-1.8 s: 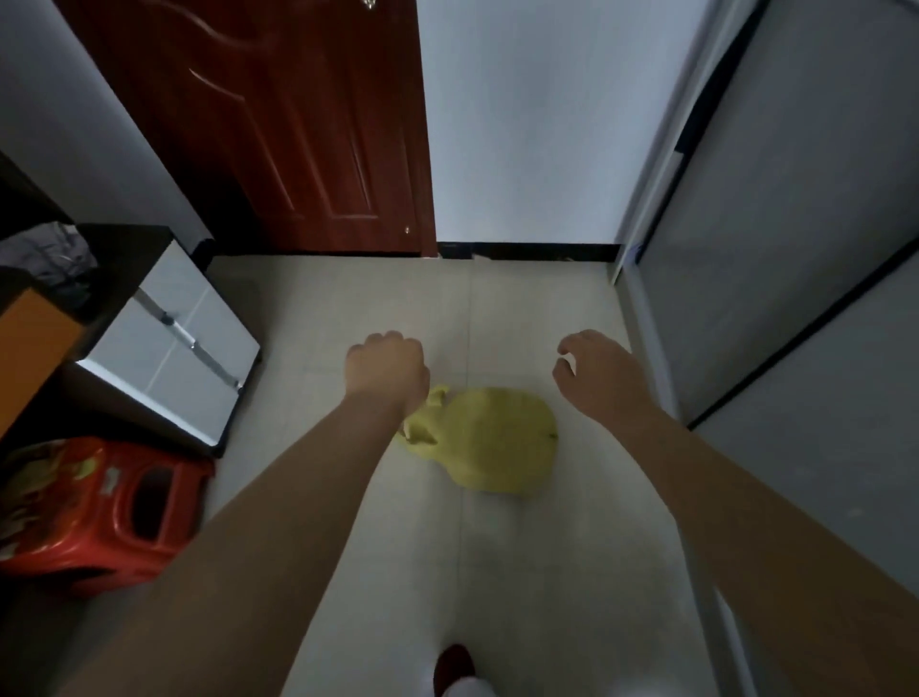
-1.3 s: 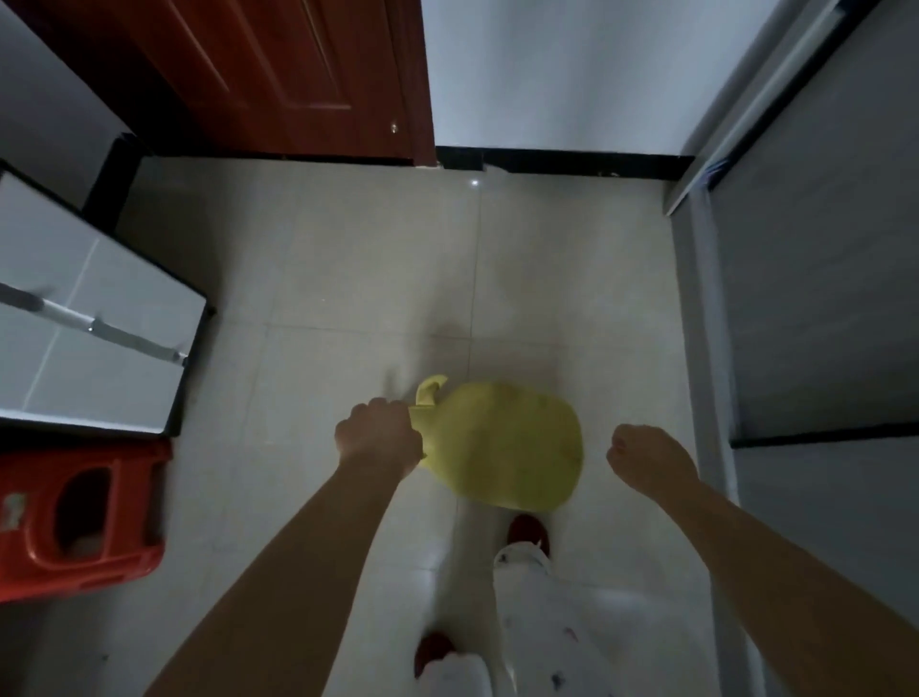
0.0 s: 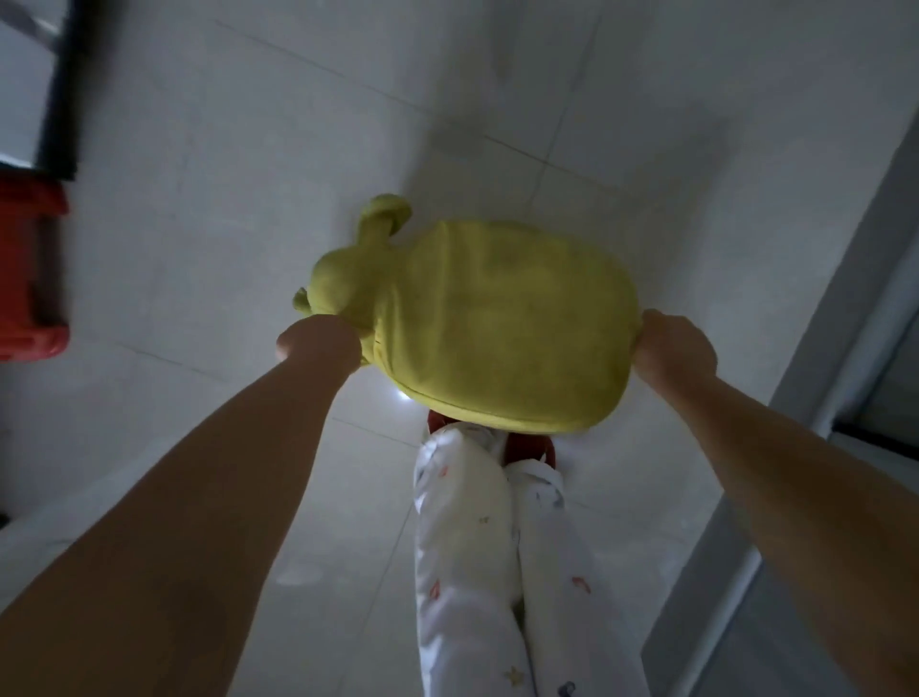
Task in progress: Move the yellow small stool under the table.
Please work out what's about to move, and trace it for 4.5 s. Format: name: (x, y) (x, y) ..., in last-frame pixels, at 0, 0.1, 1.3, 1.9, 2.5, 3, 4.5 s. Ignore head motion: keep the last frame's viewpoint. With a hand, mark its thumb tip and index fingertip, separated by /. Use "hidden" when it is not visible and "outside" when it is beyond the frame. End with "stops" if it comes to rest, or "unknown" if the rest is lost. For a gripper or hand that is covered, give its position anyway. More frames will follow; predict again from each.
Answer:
yellow elephant-shaped stool: (491, 323) (450, 332) outside outside (8, 458) (7, 446) outside
left hand: (332, 343)/(324, 336) (273, 382)/(270, 378) outside outside outside outside outside
right hand: (643, 331)/(644, 336) (608, 316)/(610, 317) outside outside outside outside outside

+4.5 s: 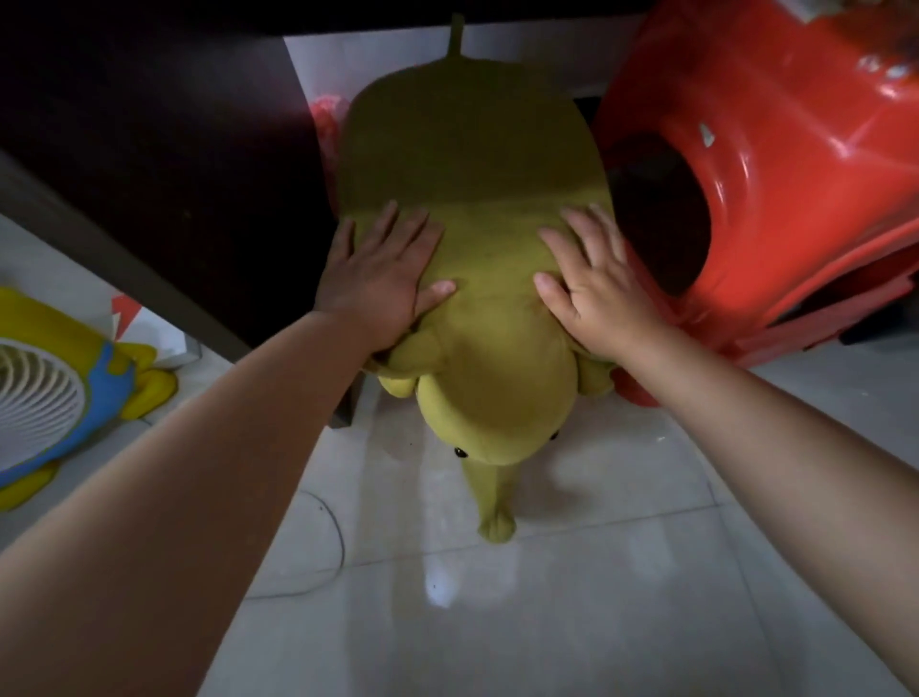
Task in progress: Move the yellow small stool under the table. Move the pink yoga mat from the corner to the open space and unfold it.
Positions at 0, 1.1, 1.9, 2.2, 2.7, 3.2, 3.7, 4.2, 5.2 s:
yellow elephant-shaped stool: (481, 237) (472, 204) (476, 193) (476, 193) (476, 193) hidden hidden hidden hidden
left hand: (452, 270)/(439, 207) (486, 380)/(458, 262) (455, 302)/(465, 220) outside/(644, 10) unknown
right hand: (529, 278)/(542, 248) (540, 293)/(538, 246) (584, 295)/(579, 242) unknown

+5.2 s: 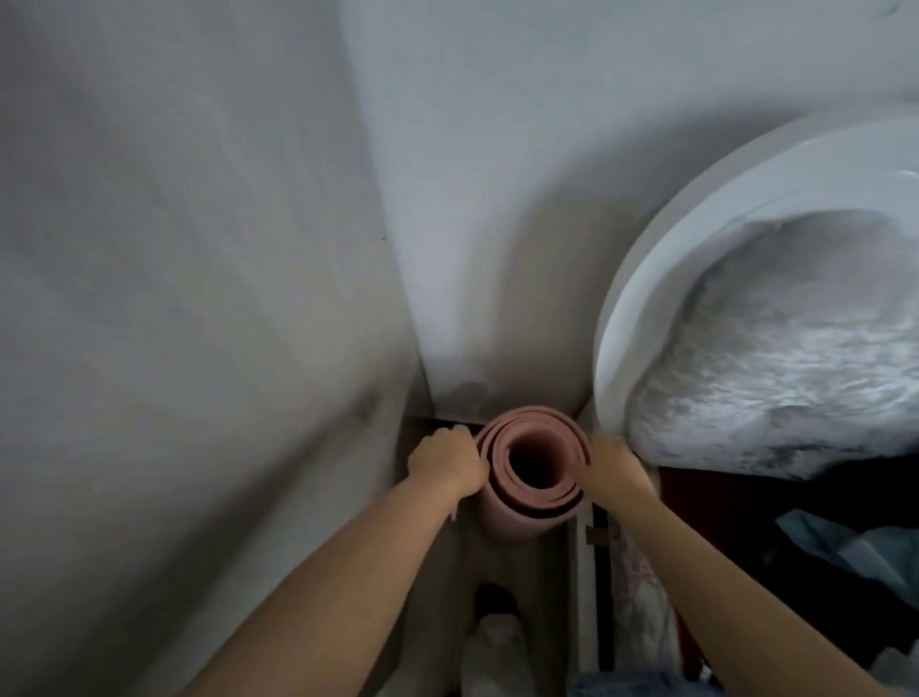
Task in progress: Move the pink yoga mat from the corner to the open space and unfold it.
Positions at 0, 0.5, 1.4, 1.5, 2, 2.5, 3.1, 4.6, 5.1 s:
pink yoga mat: (528, 477) (533, 493) (509, 578) (511, 627) outside outside hidden outside outside
left hand: (485, 449)/(461, 441) (514, 456)/(475, 442) (481, 632)/(434, 591) outside/(423, 653) outside unknown
right hand: (572, 460)/(583, 454) (551, 472)/(596, 466) (560, 647)/(576, 613) outside/(586, 683) outside unknown

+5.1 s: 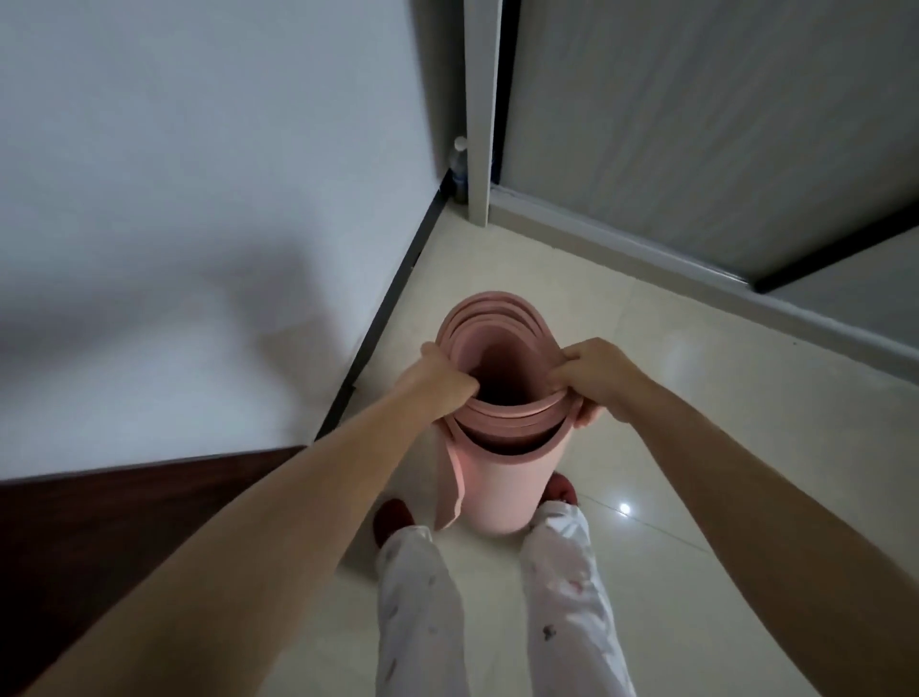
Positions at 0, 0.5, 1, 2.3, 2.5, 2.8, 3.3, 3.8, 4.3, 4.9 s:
pink yoga mat: (501, 424) (474, 428) (487, 408) (465, 407) (461, 406) (461, 408) (464, 407) (483, 415) (498, 413) (508, 422)
left hand: (468, 388)/(438, 357) (464, 348)/(449, 344) (487, 345)/(481, 332) (410, 383)/(407, 376) (407, 383)/(404, 372) (407, 381)/(403, 370) (418, 395)/(418, 380) (424, 394)/(438, 371) (478, 416)/(484, 382) (487, 394)/(485, 373)
right hand: (560, 393)/(549, 393) (521, 376)/(520, 370) (540, 324)/(544, 325) (482, 380)/(527, 368) (477, 379)/(522, 366) (482, 380)/(525, 370) (462, 398)/(446, 371) (491, 401)/(515, 385) (508, 435)/(518, 425) (533, 438)/(563, 417)

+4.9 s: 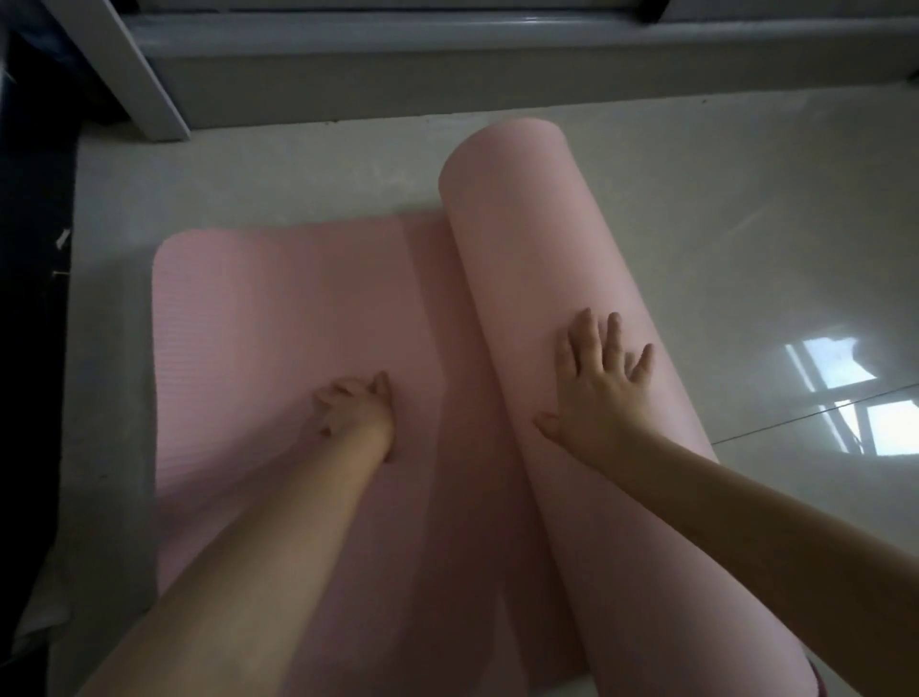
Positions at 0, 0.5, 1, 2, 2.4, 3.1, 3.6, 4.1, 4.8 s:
pink yoga mat: (459, 424) (497, 419) (545, 408) (620, 384) (605, 384) (615, 388) (652, 389) (667, 387) (715, 372)
left hand: (383, 404)/(357, 370) (486, 452)/(478, 388) (507, 451)/(494, 397) (598, 427)/(581, 390) (637, 426)/(604, 381) (658, 419)/(606, 365) (654, 415)/(630, 356) (658, 404)/(650, 369) (684, 380)/(666, 366)
right hand: (535, 413)/(558, 332) (592, 416)/(560, 369) (658, 368)/(672, 302) (727, 355)/(719, 299) (729, 347)/(718, 302) (715, 378)/(716, 297) (809, 352)/(799, 345) (849, 360)/(839, 302) (879, 353)/(844, 319)

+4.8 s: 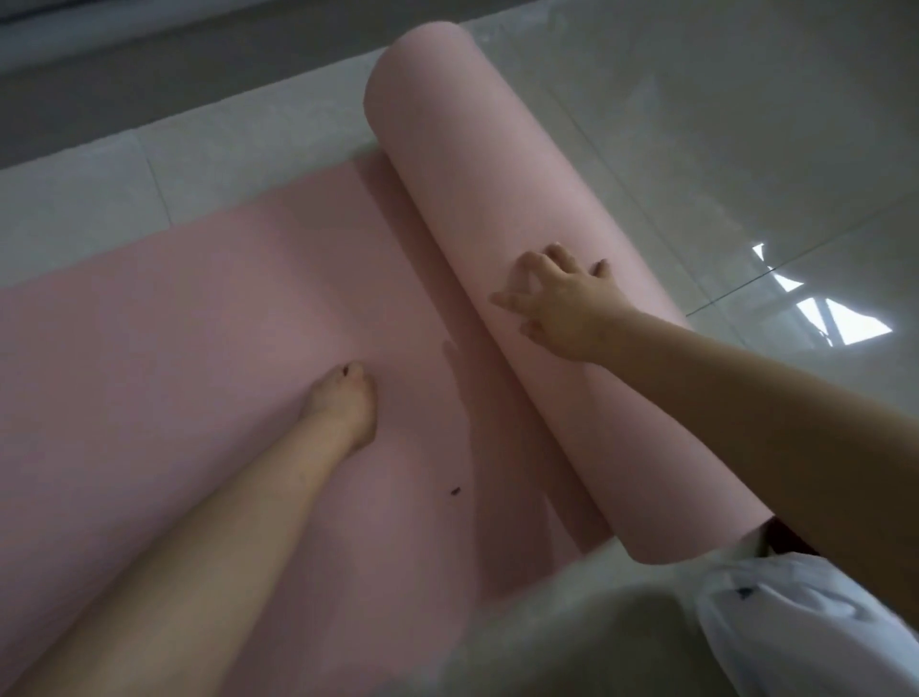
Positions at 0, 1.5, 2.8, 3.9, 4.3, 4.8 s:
pink yoga mat: (359, 388) (509, 305) (503, 319) (553, 288) (550, 290) (576, 277)
left hand: (354, 398)/(356, 380) (537, 346)/(493, 312) (544, 332)/(515, 332) (601, 315)/(573, 273) (617, 300)/(578, 248) (607, 275)/(627, 239)
right hand: (517, 325)/(485, 288) (625, 240)/(589, 229) (605, 262)/(577, 209) (681, 249)/(675, 184) (684, 255)/(656, 200) (733, 220)/(694, 214)

